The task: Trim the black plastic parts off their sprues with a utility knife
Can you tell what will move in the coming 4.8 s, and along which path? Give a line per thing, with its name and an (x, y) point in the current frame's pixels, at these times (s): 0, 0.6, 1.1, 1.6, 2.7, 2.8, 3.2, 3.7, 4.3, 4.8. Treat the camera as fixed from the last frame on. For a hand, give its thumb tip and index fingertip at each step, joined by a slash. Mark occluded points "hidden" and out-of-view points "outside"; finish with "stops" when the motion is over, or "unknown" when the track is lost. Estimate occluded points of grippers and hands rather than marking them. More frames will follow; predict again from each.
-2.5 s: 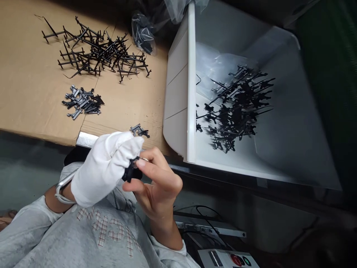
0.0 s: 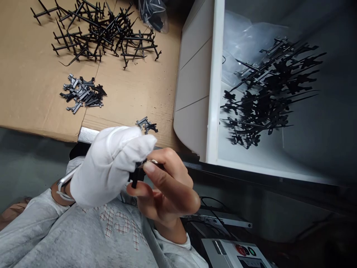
utility knife: (153, 162) (151, 162) (150, 155) (163, 157) (166, 150) (165, 151) (163, 147) (164, 150) (166, 154) (159, 144)
small black plastic part: (137, 173) (136, 173) (138, 166) (138, 161) (147, 147) (148, 147) (107, 106) hidden hidden hidden
small black plastic part: (151, 127) (151, 127) (151, 127) (151, 127) (151, 127) (151, 127) (151, 127) (151, 127) (157, 126) (146, 114)
left hand: (142, 151)/(154, 155) (139, 148)/(152, 144) (136, 142)/(139, 151) (135, 140)/(134, 159) (134, 130)/(125, 148) (134, 131)/(125, 151) (97, 103)/(91, 120) (62, 78)/(56, 88) (139, 122)/(134, 123) (131, 120)/(133, 122)
right hand: (131, 186)/(133, 165) (132, 186)/(130, 164) (139, 180)/(150, 161) (162, 167)/(164, 160) (159, 157)/(169, 154) (156, 156)/(166, 153) (153, 149)/(162, 147) (154, 150)/(160, 149) (161, 157)/(165, 156) (147, 141)/(150, 137)

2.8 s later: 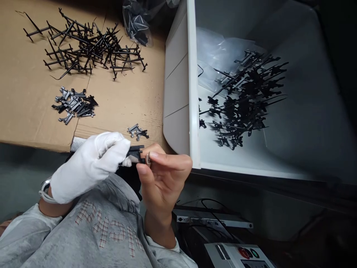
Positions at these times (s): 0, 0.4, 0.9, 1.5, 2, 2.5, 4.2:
utility knife: (148, 159) (149, 154) (151, 156) (155, 160) (149, 150) (153, 156) hidden
small black plastic part: (135, 154) (97, 116) hidden hidden hidden hidden hidden
small black plastic part: (143, 134) (143, 134) (143, 134) (141, 133) (129, 122) (143, 148) (133, 171)
left hand: (121, 140)/(114, 159) (86, 114)/(82, 130) (53, 92)/(47, 100) (131, 129)/(126, 130) (122, 128)/(124, 129) (136, 144)/(143, 145) (140, 140)/(130, 162)
right hand: (141, 163)/(148, 160) (141, 156)/(148, 154) (142, 157)/(147, 156) (150, 163)/(153, 162) (138, 147)/(140, 144) (140, 153)/(145, 147) unknown

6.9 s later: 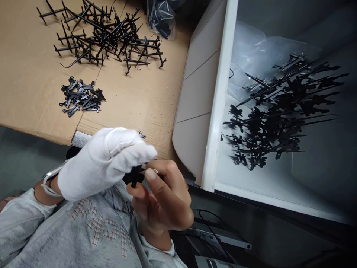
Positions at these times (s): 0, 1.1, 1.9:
utility knife: (152, 171) (145, 161) (157, 166)
left hand: (134, 140)/(131, 165) (143, 138)/(127, 161) (90, 82)/(85, 42)
right hand: (138, 176)/(133, 172) (136, 152)/(152, 146) (151, 153)/(160, 146)

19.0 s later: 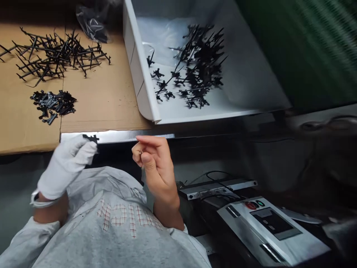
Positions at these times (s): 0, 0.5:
utility knife: (141, 158) (137, 175)
left hand: (95, 140)/(90, 152) (47, 98)/(48, 109)
right hand: (138, 153)/(134, 140) (137, 156)/(135, 153)

